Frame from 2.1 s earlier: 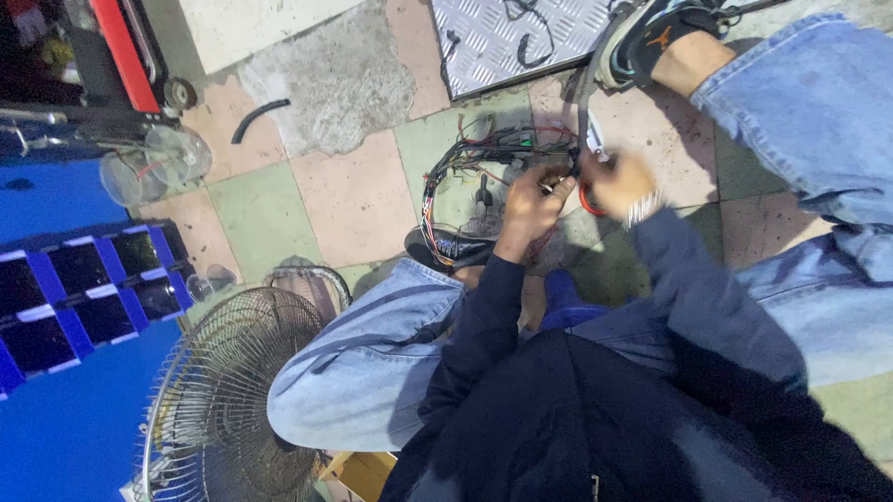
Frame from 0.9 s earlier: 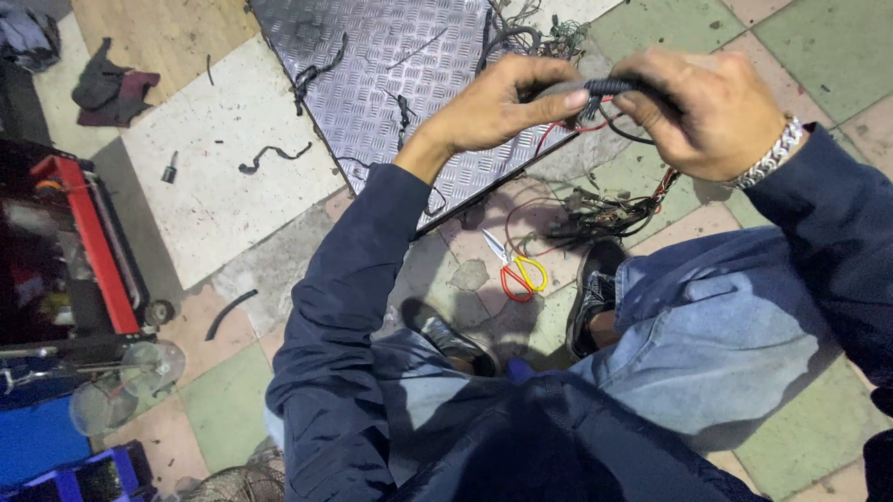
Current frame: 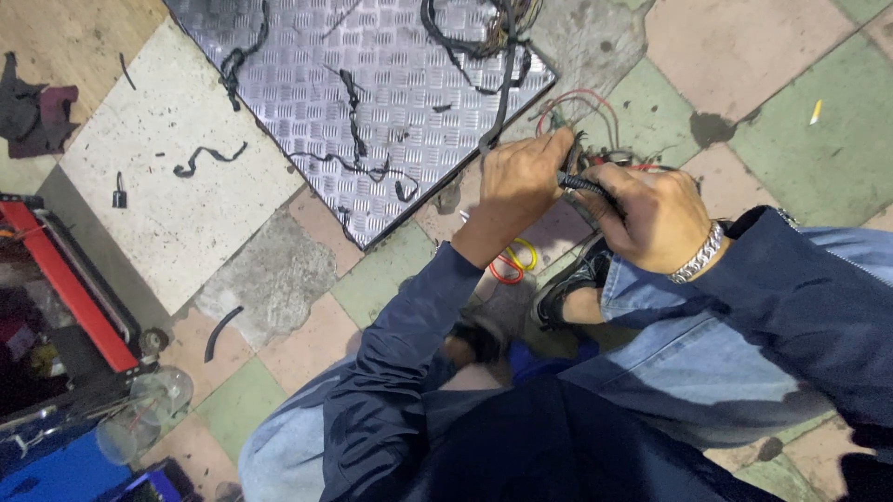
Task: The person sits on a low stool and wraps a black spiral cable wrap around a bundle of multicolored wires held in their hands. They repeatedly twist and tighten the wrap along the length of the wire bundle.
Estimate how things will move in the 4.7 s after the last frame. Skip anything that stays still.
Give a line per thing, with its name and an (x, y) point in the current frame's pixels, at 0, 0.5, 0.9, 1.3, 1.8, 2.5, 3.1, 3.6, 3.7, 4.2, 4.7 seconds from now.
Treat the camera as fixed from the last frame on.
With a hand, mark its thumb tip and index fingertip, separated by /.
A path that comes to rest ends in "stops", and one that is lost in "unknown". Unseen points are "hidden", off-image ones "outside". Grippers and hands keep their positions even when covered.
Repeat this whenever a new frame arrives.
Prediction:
black-sleeved multicolored wire harness: (580, 184) (591, 184) (605, 183) (607, 193) (609, 200) (607, 189) (617, 183) (612, 193) (617, 189) stops
left hand: (560, 143)/(566, 145) (589, 187)/(586, 177) (597, 244)/(604, 228) (590, 173)/(594, 164) (607, 226)/(593, 189) (595, 197)/(596, 173) (619, 200)/(608, 184) (606, 187)/(599, 172) (614, 194)/(621, 151) (611, 191)/(615, 173) (622, 209)/(618, 193)
right hand: (582, 194)/(584, 180) (608, 199)/(593, 186) (626, 185)/(619, 180) (613, 203)/(614, 188) (619, 216)/(617, 202) (619, 203)/(613, 192) (630, 190)/(629, 178) (623, 204)/(632, 206) (626, 204)/(631, 206) (629, 200)/(628, 191) (631, 190)/(631, 183)

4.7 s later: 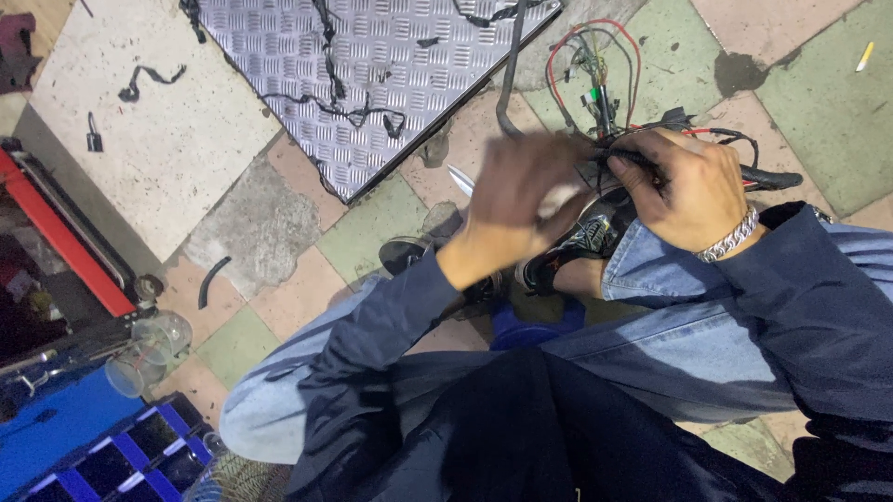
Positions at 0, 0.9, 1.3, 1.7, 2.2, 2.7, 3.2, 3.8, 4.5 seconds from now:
black-sleeved multicolored wire harness: (603, 153) (585, 171) (606, 118) (626, 111) (638, 114) (625, 136) (588, 166) (577, 160) (587, 142)
left hand: (601, 185)/(597, 166) (515, 121)/(506, 59) (507, 172)/(505, 173) (572, 167)/(565, 162) (400, 126)/(364, 88) (485, 111)/(490, 97) (548, 135)/(550, 143) (479, 91)/(493, 69) (551, 108)/(553, 117)
right hand: (618, 159)/(620, 149) (599, 181)/(602, 166) (646, 116)/(657, 116) (663, 113)/(670, 153) (661, 110)/(692, 160) (658, 134)/(681, 180) (606, 179)/(611, 169) (606, 192)/(577, 164) (626, 120)/(609, 138)

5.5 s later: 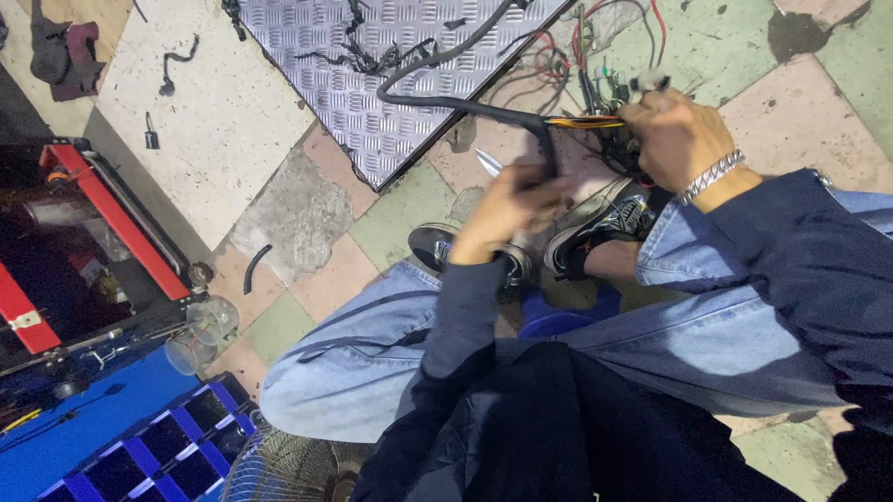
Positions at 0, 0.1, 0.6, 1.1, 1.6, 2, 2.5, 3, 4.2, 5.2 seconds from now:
black-sleeved multicolored wire harness: (558, 121) (569, 118) (541, 140) (513, 98) (553, 104) (552, 129) (584, 105) (533, 99) (578, 155) (600, 129)
left hand: (575, 182)/(556, 208) (488, 182)/(481, 189) (494, 167)/(489, 217) (279, 188)/(284, 239) (535, 124)/(525, 72) (558, 110)/(551, 127) (566, 156)/(578, 108) (440, 38)/(458, 35) (480, 117)/(487, 82) (612, 142)/(605, 139)
right hand: (661, 129)/(622, 114) (679, 115)/(651, 96) (533, 145)/(545, 145) (577, 103)/(548, 68) (556, 111)/(563, 117) (530, 201)/(534, 190) (626, 83)/(620, 80) (593, 117)/(590, 108) (594, 166)/(589, 150) (621, 128)/(610, 157)

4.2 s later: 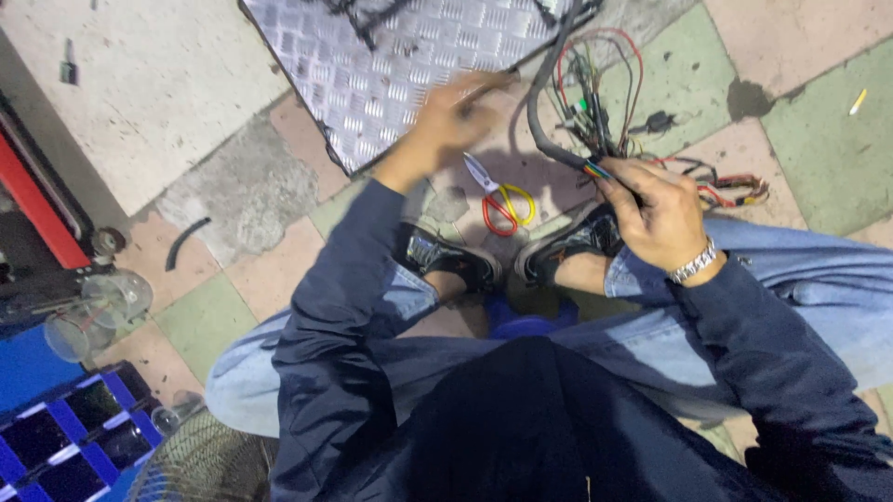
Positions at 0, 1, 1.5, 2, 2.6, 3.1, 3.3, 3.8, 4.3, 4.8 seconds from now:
black-sleeved multicolored wire harness: (592, 167) (609, 147) (592, 169) (603, 172) (634, 144) (604, 174) (597, 186) (608, 173) (627, 157) (629, 159)
left hand: (495, 114)/(511, 81) (615, 163)/(608, 158) (617, 167)/(615, 103) (601, 167)/(604, 164) (625, 226)/(622, 205) (600, 185)/(605, 167) (592, 177)/(589, 137) (590, 160)/(599, 140) (595, 187)/(607, 165) (609, 198)/(612, 195)
right hand: (606, 181)/(602, 165) (634, 150)/(618, 175) (601, 177)/(589, 172) (609, 187)/(598, 177) (650, 146)/(645, 157) (612, 178)/(614, 169) (599, 195)/(607, 184) (606, 191)/(620, 173) (637, 159)/(641, 155) (638, 155)/(635, 164)

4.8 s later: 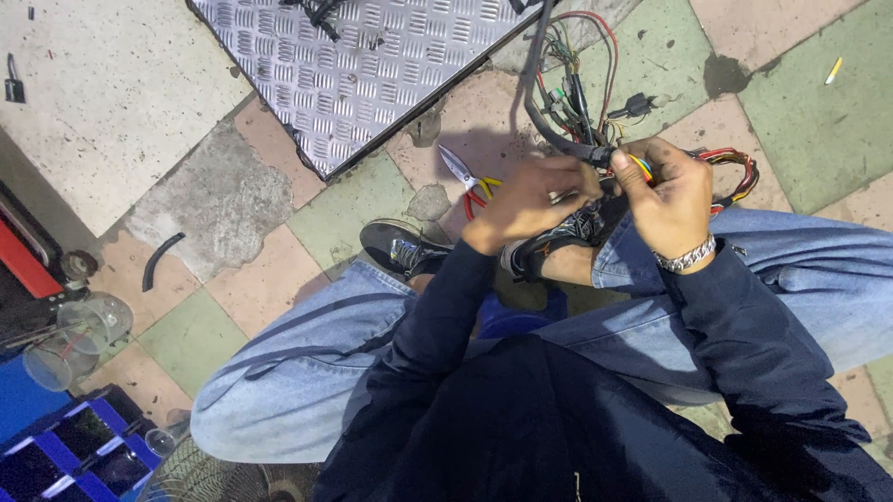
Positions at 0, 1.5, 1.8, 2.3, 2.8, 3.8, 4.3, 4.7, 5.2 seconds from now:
black-sleeved multicolored wire harness: (608, 156) (618, 158) (616, 148) (616, 138) (620, 118) (630, 95) (622, 98) (622, 125) (629, 114)
left hand: (591, 199)/(594, 196) (592, 165)/(639, 109) (597, 129)/(608, 109) (587, 174)/(597, 157) (321, 70)/outside (618, 85)/(616, 104) (599, 84)/(601, 77) (532, 66)/(511, 88) (615, 131)/(625, 101)
right hand: (618, 152)/(615, 161) (632, 155)/(629, 178) (626, 154)/(624, 157) (630, 132)/(628, 145) (651, 125)/(645, 112) (629, 74)/(622, 93) (626, 83)/(625, 102) (645, 117)/(648, 125) (650, 101)/(645, 118)

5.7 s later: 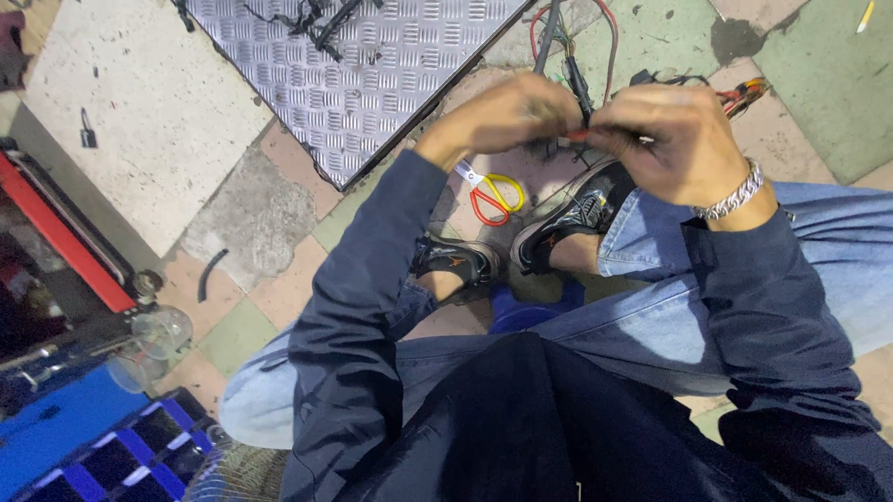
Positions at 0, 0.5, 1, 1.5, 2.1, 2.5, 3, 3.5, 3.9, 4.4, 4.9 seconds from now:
black-sleeved multicolored wire harness: (579, 134) (588, 120) (587, 129) (598, 128) (604, 84) (598, 89) (600, 90) (612, 104) (596, 144) (590, 142) (571, 179)
left hand: (555, 124)/(570, 135) (578, 143)/(582, 103) (570, 163)/(584, 143) (589, 155)/(601, 143) (370, 36)/(367, 32) (580, 118)/(574, 74) (566, 100)/(580, 76) (573, 128)/(593, 98) (561, 182)/(578, 163) (556, 160)/(570, 144) (568, 191)/(559, 208)
right hand: (584, 133)/(592, 133) (596, 90)/(631, 138) (602, 103)/(613, 147) (602, 104)/(610, 147) (635, 65)/(648, 104) (640, 70)/(637, 99) (616, 73)/(618, 84) (640, 87)/(626, 94) (611, 132)/(598, 130) (613, 124)/(600, 128) (588, 201)/(577, 186)

